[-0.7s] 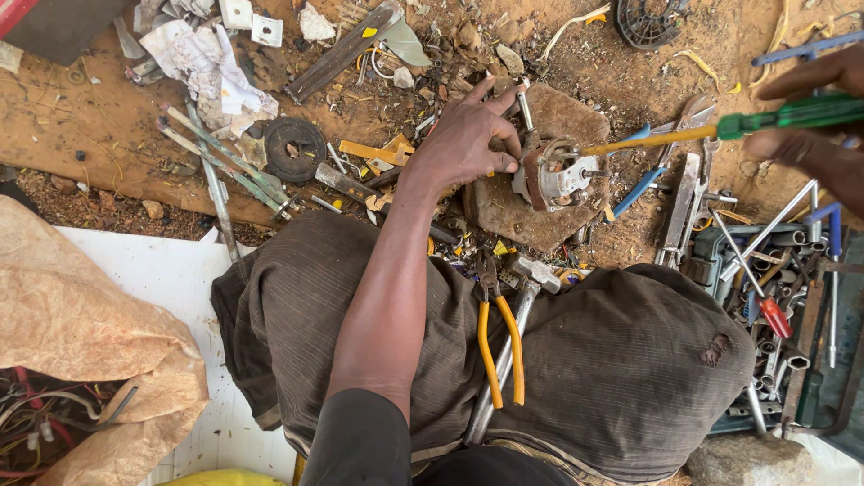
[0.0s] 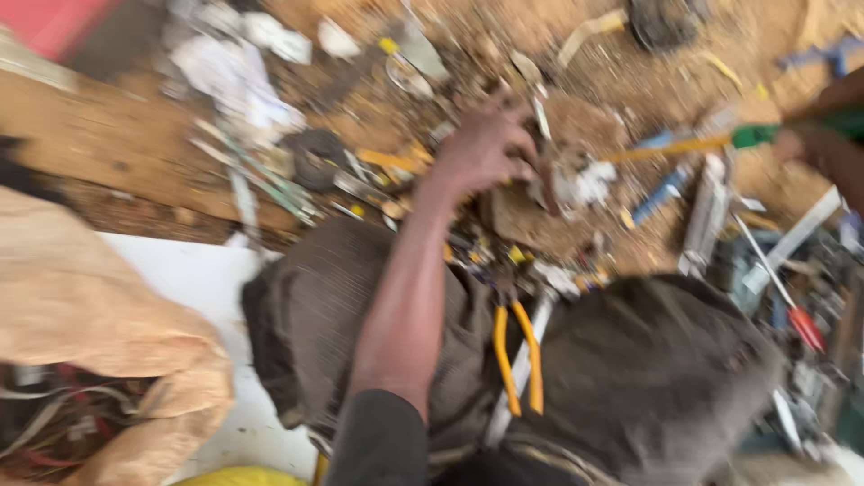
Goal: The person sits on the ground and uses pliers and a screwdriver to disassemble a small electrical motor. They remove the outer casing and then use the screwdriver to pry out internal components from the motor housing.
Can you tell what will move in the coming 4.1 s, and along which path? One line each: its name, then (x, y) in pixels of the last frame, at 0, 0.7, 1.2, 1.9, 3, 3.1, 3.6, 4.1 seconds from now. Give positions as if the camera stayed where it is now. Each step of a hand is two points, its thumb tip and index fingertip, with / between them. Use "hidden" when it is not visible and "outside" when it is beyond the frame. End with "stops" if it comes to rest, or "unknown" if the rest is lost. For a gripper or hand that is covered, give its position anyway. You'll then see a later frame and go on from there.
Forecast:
screwdriver with green handle and yellow shaft: (729, 139) (714, 135) (745, 114) (746, 135) (706, 147) (704, 158) (758, 137) (750, 133)
left hand: (530, 180)/(526, 169) (530, 178)/(529, 161) (537, 180)/(534, 158) (532, 182)/(535, 165) (516, 167)/(531, 166) stops
right hand: (765, 143)/(776, 125) (744, 134)/(762, 121) (761, 102)/(810, 69) (670, 139)/(691, 122) (656, 152)/(677, 126) (660, 152)/(677, 136) (695, 142)/(716, 138) (691, 139)/(714, 135)

